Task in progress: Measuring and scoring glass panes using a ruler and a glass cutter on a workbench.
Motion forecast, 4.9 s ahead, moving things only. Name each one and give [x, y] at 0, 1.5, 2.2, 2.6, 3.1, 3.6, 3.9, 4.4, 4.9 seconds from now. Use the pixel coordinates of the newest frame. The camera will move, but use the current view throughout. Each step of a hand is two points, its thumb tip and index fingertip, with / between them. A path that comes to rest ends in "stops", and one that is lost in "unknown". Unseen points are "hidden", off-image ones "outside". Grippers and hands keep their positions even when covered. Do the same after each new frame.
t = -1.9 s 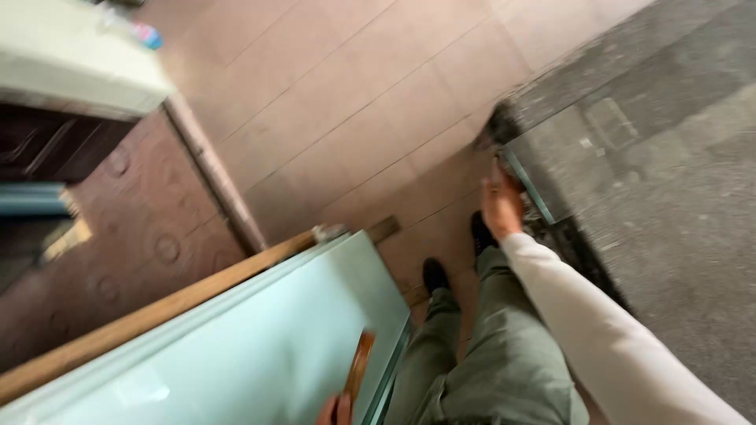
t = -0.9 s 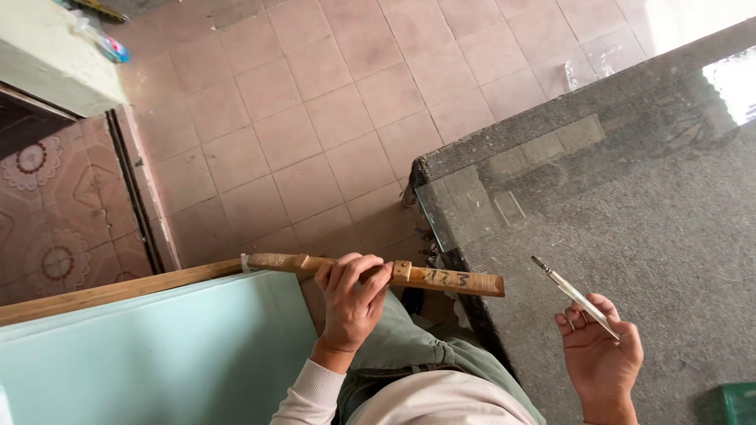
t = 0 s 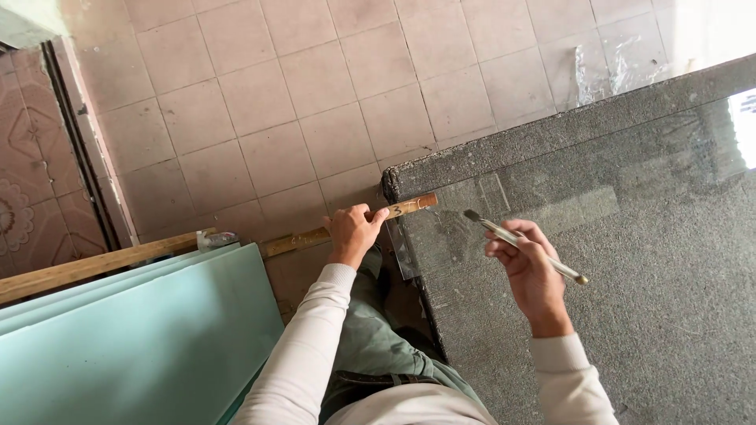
wooden ruler: [351, 226] [352, 222] [351, 222] [353, 221] [371, 283] [376, 262] [383, 247] [357, 298] [342, 234]
metal glass cutter: [526, 247] [468, 202] [456, 207] [456, 210] [477, 288] [542, 333] [538, 359] [438, 316] [665, 339]
long clear glass strip: [585, 187] [585, 187] [585, 187] [585, 187] [585, 187] [585, 187] [610, 185] [583, 185] [583, 185]
small clear glass pane: hidden hidden hidden hidden hidden hidden hidden [409, 308] [574, 332]
left hand: [382, 211]/[370, 219] [384, 206]/[372, 216] [385, 206]/[371, 215] [385, 206]/[371, 215] [404, 270]/[391, 276] [404, 269]/[384, 264] [398, 242]/[399, 246] [374, 301]/[375, 302] [373, 219]/[361, 234]
right hand: [519, 240]/[508, 224] [451, 197]/[450, 191] [440, 198]/[443, 196] [441, 200]/[444, 200] [465, 271]/[465, 276] [518, 313]/[510, 318] [521, 345]/[504, 344] [416, 323]/[410, 317] [645, 339]/[633, 333]

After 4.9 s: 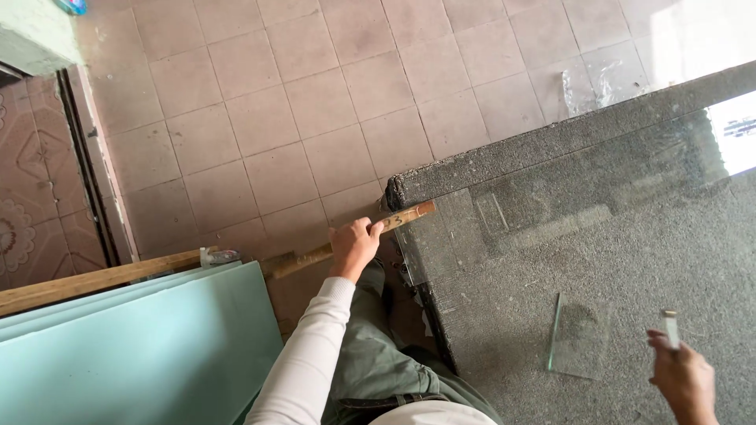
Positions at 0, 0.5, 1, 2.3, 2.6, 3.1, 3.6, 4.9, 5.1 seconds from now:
wooden ruler: [351, 238] [359, 227] [359, 227] [387, 299] [387, 250] [319, 278] [353, 255] [360, 231] [360, 231]
metal glass cutter: [672, 335] [517, 216] [467, 206] [497, 296] [538, 330] [474, 325] [603, 345] [462, 214] [462, 219]
long clear glass strip: [585, 189] [585, 189] [585, 189] [585, 189] [608, 189] [572, 193] stops
small clear glass pane: hidden hidden hidden hidden hidden [438, 319] [576, 333] [587, 321] [587, 321]
left hand: [380, 224]/[369, 239] [389, 213]/[378, 222] [391, 212]/[378, 223] [424, 289]/[403, 302] [406, 247]/[401, 249] [342, 279]/[341, 281] [376, 242]/[366, 255] [388, 216]/[377, 225] [389, 216]/[377, 225]
right hand: [653, 336]/[640, 331] [501, 203]/[491, 206] [451, 201]/[455, 201] [482, 288]/[487, 292] [523, 315]/[511, 316] [453, 326]/[441, 321] [573, 347]/[565, 353] [446, 207]/[451, 209] [446, 210]/[450, 210]

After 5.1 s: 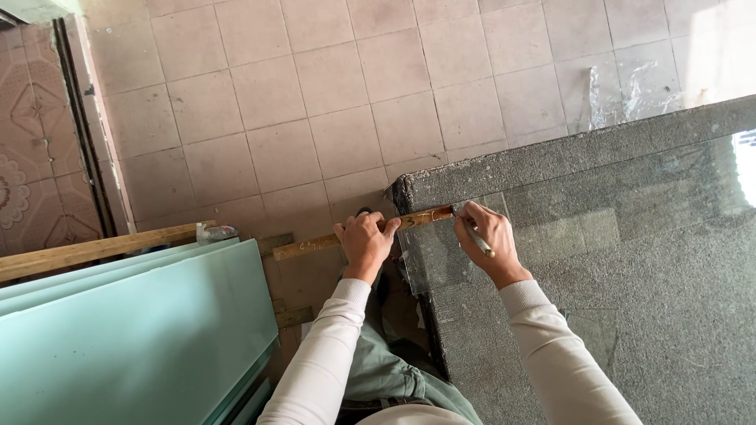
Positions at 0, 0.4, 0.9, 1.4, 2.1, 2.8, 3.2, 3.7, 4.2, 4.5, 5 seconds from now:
wooden ruler: [364, 233] [376, 283] [388, 283] [328, 274] [361, 258] [362, 236] [361, 236] [360, 236] [377, 317] [385, 274] [338, 260]
metal glass cutter: [475, 234] [489, 295] [533, 353] [522, 381] [618, 377] [515, 235] [474, 231] [471, 234] [498, 321] [531, 356] [527, 367]
long clear glass strip: [587, 213] [587, 213] [587, 213] [587, 213] [587, 213] [587, 213] [587, 213] [587, 213] [587, 213] [620, 214] [597, 209]
small clear glass pane: hidden hidden hidden [486, 355] [578, 352] [587, 352] stops
left hand: [397, 220]/[382, 227] [414, 271]/[395, 280] [416, 284]/[399, 280] [350, 270]/[349, 273] [383, 250]/[371, 258] [401, 224]/[382, 234] [400, 224]/[381, 233] [402, 223]/[381, 230] [423, 306]/[399, 315] [407, 273]/[396, 269] [358, 259]/[357, 261]
right hand: [459, 222]/[464, 223] [475, 278]/[477, 287] [516, 334]/[515, 343] [505, 373]/[485, 365] [588, 373]/[577, 367] [511, 222]/[493, 223] [456, 222]/[461, 222] [458, 222]/[463, 226] [482, 309]/[486, 315] [520, 341]/[508, 344] [507, 360]/[488, 355]

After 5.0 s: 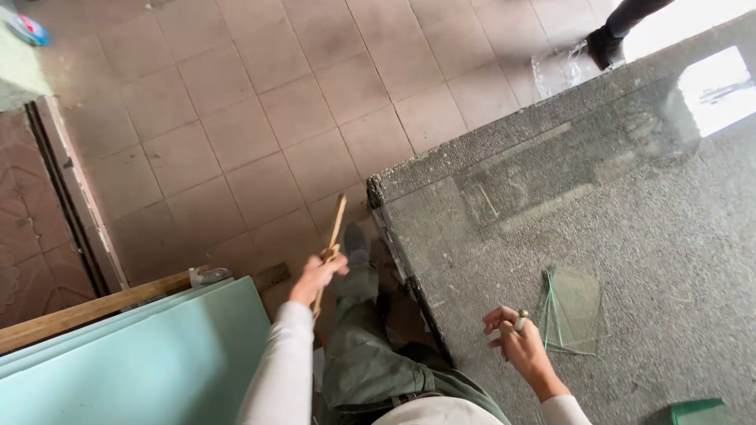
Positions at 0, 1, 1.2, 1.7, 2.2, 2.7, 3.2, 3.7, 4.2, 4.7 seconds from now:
wooden ruler: [326, 264] [343, 229] [343, 228] [344, 228] [342, 227] [366, 280] [370, 263] [313, 274] [364, 268] [338, 232]
metal glass cutter: [520, 325] [657, 284] [573, 240] [448, 196] [440, 200] [469, 264] [515, 303] [500, 293] [570, 302] [658, 256]
long clear glass strip: [572, 166] [572, 166] [572, 166] [572, 166] [572, 166] [572, 166] [570, 169] [551, 173] stops
small clear glass pane: [484, 316] [592, 304] stops
small clear glass pane: hidden hidden hidden hidden hidden hidden hidden [467, 292] [544, 296] [609, 294]
left hand: [345, 260]/[345, 262] [373, 213]/[359, 225] [376, 210]/[360, 218] [376, 210]/[360, 220] [376, 208]/[359, 218] [404, 261]/[384, 272] [395, 256]/[378, 260] [334, 269]/[332, 272] [379, 257]/[374, 269] [368, 213]/[356, 222]
right hand: [501, 323]/[482, 322] [635, 281]/[620, 294] [561, 229]/[548, 239] [427, 190]/[431, 191] [425, 194]/[429, 194] [454, 251]/[459, 258] [498, 291]/[494, 298] [480, 291]/[468, 297] [550, 299]/[538, 297] [634, 246]/[611, 245]

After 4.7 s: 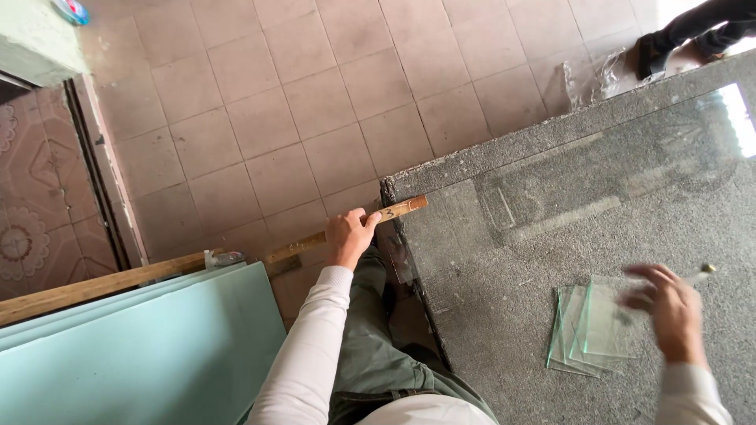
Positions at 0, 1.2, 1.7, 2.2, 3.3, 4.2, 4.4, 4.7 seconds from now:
wooden ruler: [347, 230] [349, 230] [376, 310] [379, 249] [336, 235] [340, 229] stops
metal glass cutter: [673, 287] [449, 217] [482, 303] [525, 334] [671, 356] [447, 207] [441, 209] [438, 209]
long clear glass strip: [572, 187] [572, 187] [572, 187] [572, 187] [543, 191] stops
small clear glass pane: hidden hidden hidden [486, 312] [608, 329] [599, 323] stops
left hand: [378, 214]/[366, 222] [380, 215]/[367, 225] [412, 293]/[395, 306] [397, 242]/[395, 244] [365, 221]/[353, 233] [370, 215]/[360, 226] stops
right hand: [649, 273]/[625, 270] [435, 207]/[439, 208] [468, 291]/[471, 293] [508, 327]/[492, 325] [640, 349]/[632, 345] [431, 199]/[432, 204] [424, 205]/[429, 203] [423, 203]/[427, 204]

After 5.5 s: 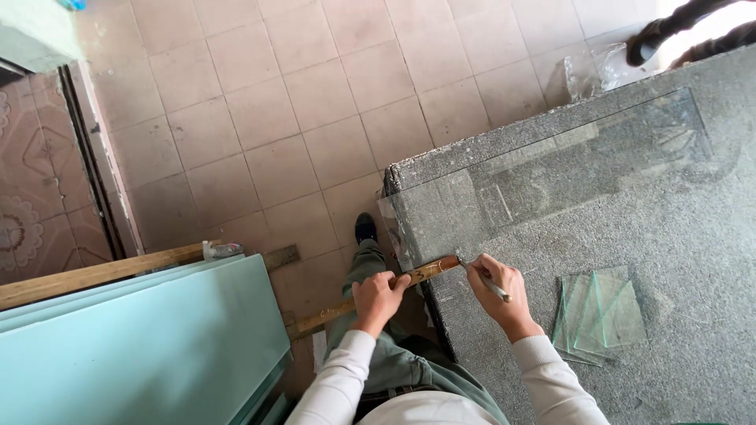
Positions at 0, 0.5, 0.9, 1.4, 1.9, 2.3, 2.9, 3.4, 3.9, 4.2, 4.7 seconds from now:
wooden ruler: [374, 295] [381, 230] [318, 273] [341, 243] [345, 216] [350, 213] [350, 213] [368, 255] [377, 255] [383, 238] [352, 288]
metal glass cutter: [486, 281] [519, 328] [457, 303] [627, 343] [637, 270] [479, 174] [451, 189] [472, 247] [524, 299] [536, 326] [443, 309]
long clear glass strip: [548, 179] [544, 179] [522, 182] [522, 182] [522, 182] [522, 182] [522, 182] [522, 182] [522, 182] [519, 187] [494, 200]
small clear glass pane: hidden [482, 311] [427, 293] [589, 319] [604, 306] stops
small clear glass pane: hidden hidden hidden hidden hidden hidden hidden hidden hidden [499, 314] [407, 302]
left hand: [411, 275]/[394, 291] [394, 225]/[394, 223] [341, 267]/[342, 275] [362, 226]/[355, 241] [375, 200]/[364, 213] [377, 197]/[369, 207] [379, 196]/[369, 208] [400, 240]/[387, 254] [399, 254]/[388, 252] [397, 237]/[395, 235] [367, 299]/[367, 300]
right hand: [470, 271]/[473, 274] [509, 321]/[490, 318] [437, 300]/[427, 291] [599, 326]/[585, 321] [614, 258]/[597, 259] [474, 158]/[460, 169] [436, 183]/[439, 183] [458, 237]/[463, 244] [512, 287]/[504, 291] [524, 322]/[506, 321] [417, 315]/[409, 307]

